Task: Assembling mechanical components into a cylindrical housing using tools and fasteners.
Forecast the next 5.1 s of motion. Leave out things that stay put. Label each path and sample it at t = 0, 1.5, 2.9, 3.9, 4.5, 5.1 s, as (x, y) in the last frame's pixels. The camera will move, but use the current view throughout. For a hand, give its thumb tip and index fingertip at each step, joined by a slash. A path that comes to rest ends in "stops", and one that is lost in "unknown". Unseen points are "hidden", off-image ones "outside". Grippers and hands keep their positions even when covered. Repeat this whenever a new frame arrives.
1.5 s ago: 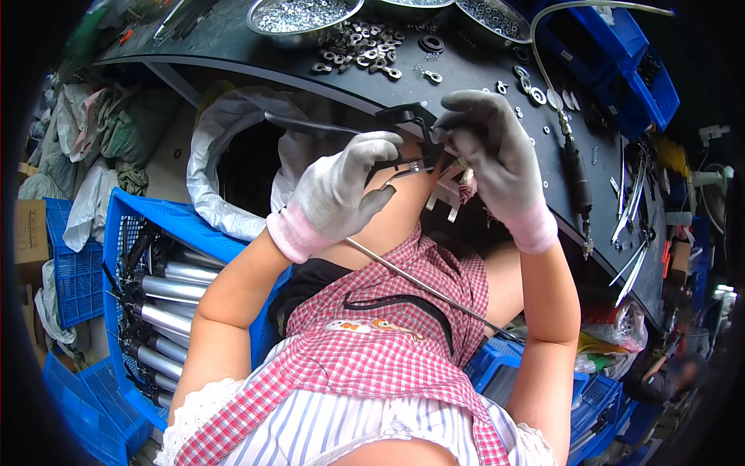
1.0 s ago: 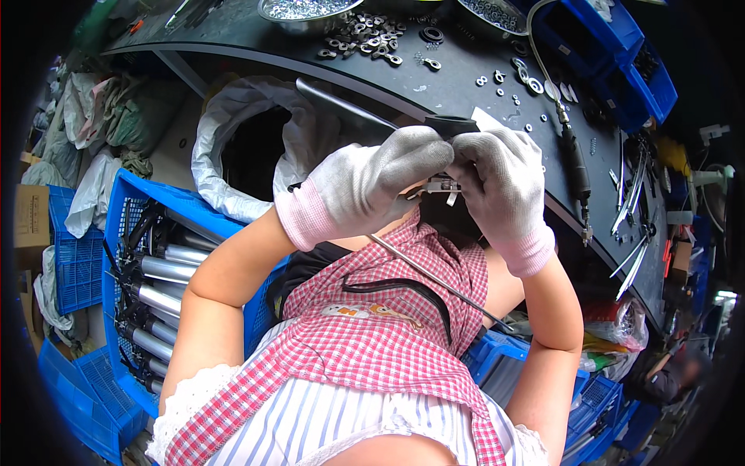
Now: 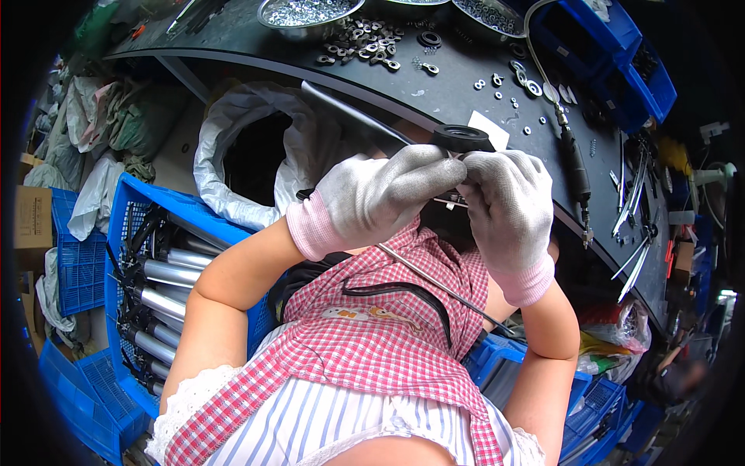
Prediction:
black caulking gun handle frame: (459, 151) (428, 207) (428, 209) (428, 201) (385, 170) (449, 211)
long steel rod: (435, 283) (522, 241) (514, 259) (502, 257) (414, 191) (383, 169)
left hand: (417, 200)/(442, 161) (341, 227)/(415, 183) (367, 175)/(426, 210) (385, 187)/(428, 210) (332, 152)/(383, 164) (389, 190)/(442, 197)
right hand: (468, 186)/(464, 167) (552, 264)/(557, 244) (554, 285)/(553, 267) (533, 288)/(525, 270) (549, 266)/(547, 265) (496, 243)/(498, 238)

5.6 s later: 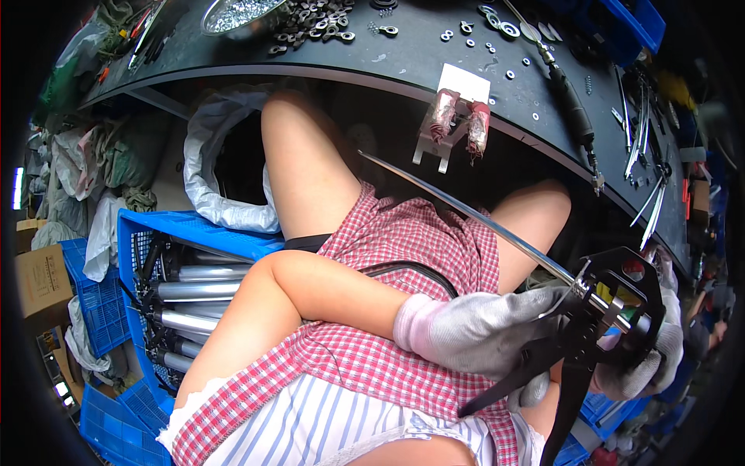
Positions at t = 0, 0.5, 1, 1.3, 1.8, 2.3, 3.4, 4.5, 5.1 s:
black caulking gun handle frame: (596, 320) (473, 146) (452, 135) (456, 151) (453, 148) (453, 148) (454, 148) (455, 150) (465, 135)
long steel rod: (501, 230) (468, 140) (459, 116) (464, 133) (459, 131) (459, 131) (462, 125) hidden hidden
black ribbed cylindrical cap: hidden hidden hidden hidden hidden (588, 253) (490, 211) (483, 217) (512, 202)
small coil spring: hidden hidden hidden hidden hidden hidden (441, 92) (470, 123) hidden
left hand: (537, 269)/(579, 313) (443, 133)/(480, 152) (396, 142)/(417, 151) (378, 165)/(394, 176) (415, 10)/(400, 6) (394, 5)/(413, 4) (438, 94)/(438, 81) (460, 130)/(476, 111) (465, 141)/(480, 118)
right hand: (622, 319)/(651, 314) (490, 107)/(499, 120) (547, 243)/(545, 245) (496, 209)/(492, 203) (533, 252)/(536, 252) (586, 257)/(589, 251) (492, 190)/(437, 178) (471, 186)/(428, 193) (508, 177)/(488, 175)

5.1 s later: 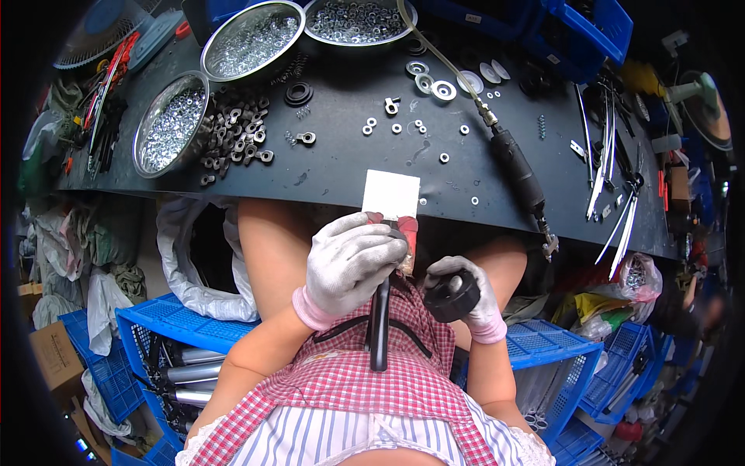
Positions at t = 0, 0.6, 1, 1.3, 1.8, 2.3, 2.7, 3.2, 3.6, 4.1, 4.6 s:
black caulking gun handle frame: (384, 277) (382, 279) (386, 274) (387, 277) (386, 273) (382, 281) (382, 285) (380, 296) (374, 307) (383, 304) (389, 295)
black ribbed cylindrical cap: (452, 297) (459, 256) (528, 72) (515, 98) (481, 166) (430, 251) (443, 249) (399, 242) (389, 252) (392, 249) (401, 242)
black disc with holes: hidden hidden hidden hidden hidden hidden hidden hidden hidden (549, 74) (404, 229)
left hand: (395, 260)/(403, 245) (396, 268)/(391, 241) (410, 267)/(403, 227) (413, 274)/(399, 226) (418, 271)/(387, 194) (412, 260)/(397, 206) (402, 265)/(395, 216) (404, 278)/(384, 197) (409, 276)/(384, 220) (410, 269)/(383, 218) (417, 263)/(389, 204)
right hand: (445, 277)/(429, 269) (471, 253)/(456, 215) (516, 34)/(511, 26) (476, 66)/(481, 46) (427, 234)/(421, 222) (422, 248)/(412, 228) (421, 266)/(433, 218) (408, 216)/(410, 206) (513, 131)/(509, 128) (548, 80)/(552, 73) (413, 245)/(419, 224)

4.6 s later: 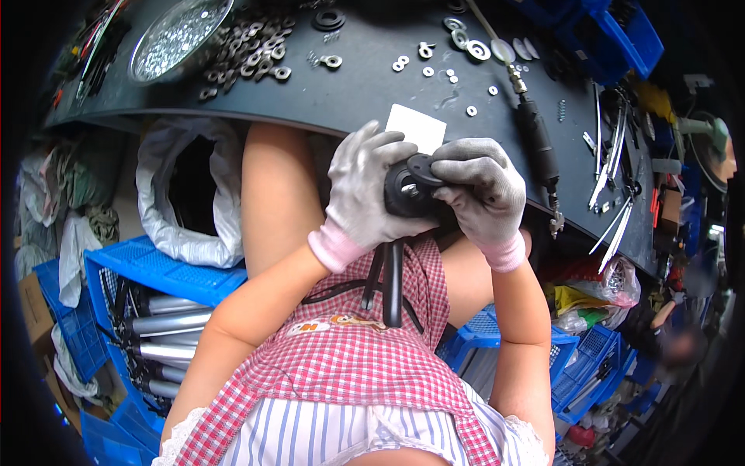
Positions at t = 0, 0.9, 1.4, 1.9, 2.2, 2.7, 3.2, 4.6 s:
black caulking gun handle frame: (395, 245) (395, 250) (387, 256) (391, 244) (392, 252) (397, 260) (399, 262) (398, 250)
black disc with holes: (426, 170) (415, 190) (406, 192) (409, 185) (412, 189) (417, 197) (422, 198) (422, 182)
black pneumatic driver: (538, 142) (538, 142) (538, 142) (559, 144) (614, 221) (534, 271) (525, 302) (521, 155)
left hand: (424, 216)/(407, 145) (427, 216)/(408, 151) (426, 230)/(400, 150) (422, 212)/(404, 147) (422, 214)/(409, 149) (424, 224)/(415, 155) (437, 222)/(418, 159) (432, 208)/(418, 149)
right hand: (432, 189)/(444, 166) (423, 243)/(409, 203) (471, 186)/(499, 144) (551, 140)/(554, 135) (653, 234)/(640, 165) (577, 306)/(610, 242) (557, 353)/(606, 293) (491, 158)/(481, 86)

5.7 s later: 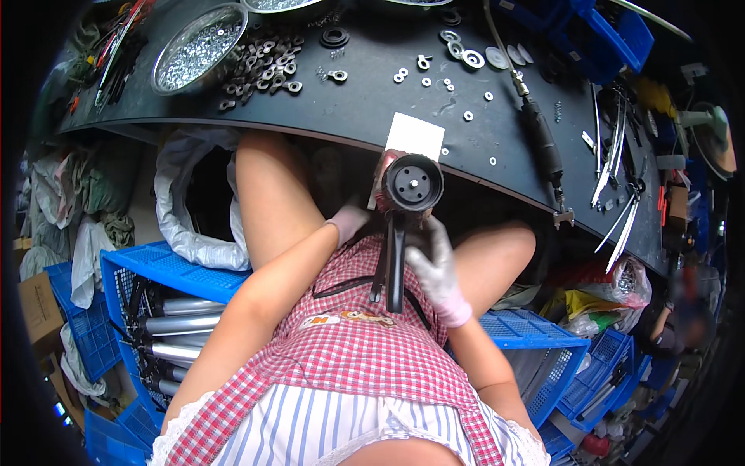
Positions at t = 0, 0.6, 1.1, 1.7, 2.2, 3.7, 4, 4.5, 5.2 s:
black caulking gun handle frame: (398, 227) (397, 229) (391, 231) (399, 241) (394, 248) stops
long steel rod: (413, 184) (425, 184) (419, 189) (435, 166) hidden (440, 174) (436, 175) hidden hidden
black ribbed cylindrical cap: (413, 183) (413, 183) (413, 183) (423, 178) (431, 188) hidden hidden (425, 196) hidden
small steel nut: (404, 72) (404, 72) (404, 72) (406, 79) (434, 169) (433, 171) (431, 171) hidden hidden
left hand: (373, 209)/(371, 200) (386, 202)/(386, 195) (389, 210)/(365, 149) (439, 188)/(430, 165) (434, 183)/(425, 176) (429, 183)/(423, 172) stops
right hand: (419, 241)/(422, 209) (379, 213)/(379, 227) (445, 125)/(447, 113) (401, 81)/(404, 72) (438, 177)/(440, 153) (436, 177)/(421, 167) (436, 175)/(423, 177) (432, 182)/(419, 164) (431, 184)/(425, 164)

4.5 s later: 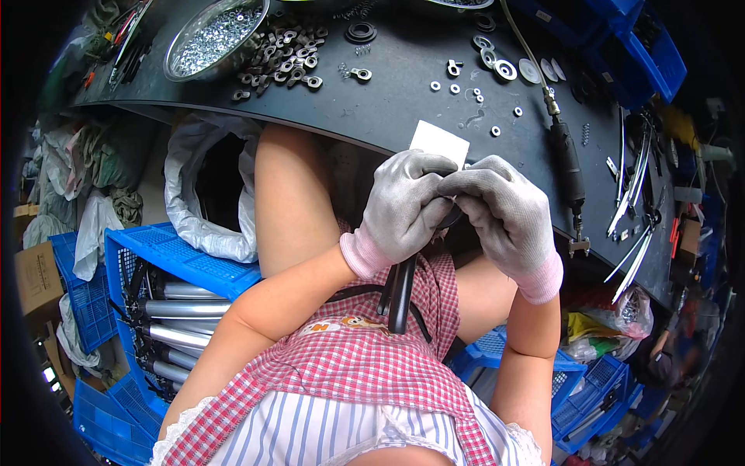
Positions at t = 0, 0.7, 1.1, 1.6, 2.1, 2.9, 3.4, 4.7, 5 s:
black ribbed cylindrical cap: (449, 212) hidden hidden hidden hidden hidden (457, 214) (440, 196) (442, 195)
left hand: (453, 203)/(450, 190) (451, 204)/(448, 192) (451, 205)/(448, 194) (449, 207)/(448, 193) (450, 205)/(449, 192) (452, 206)/(448, 192) (456, 201)/(450, 189) (449, 234)/(440, 160) (457, 226)/(448, 168)
right hand: (460, 202)/(450, 183) (459, 206)/(457, 185) (461, 206)/(458, 174) (452, 209)/(462, 179) (445, 212)/(450, 174) (456, 205)/(459, 184) (470, 202)/(462, 184) (488, 189)/(486, 172) (451, 95)/(454, 82)

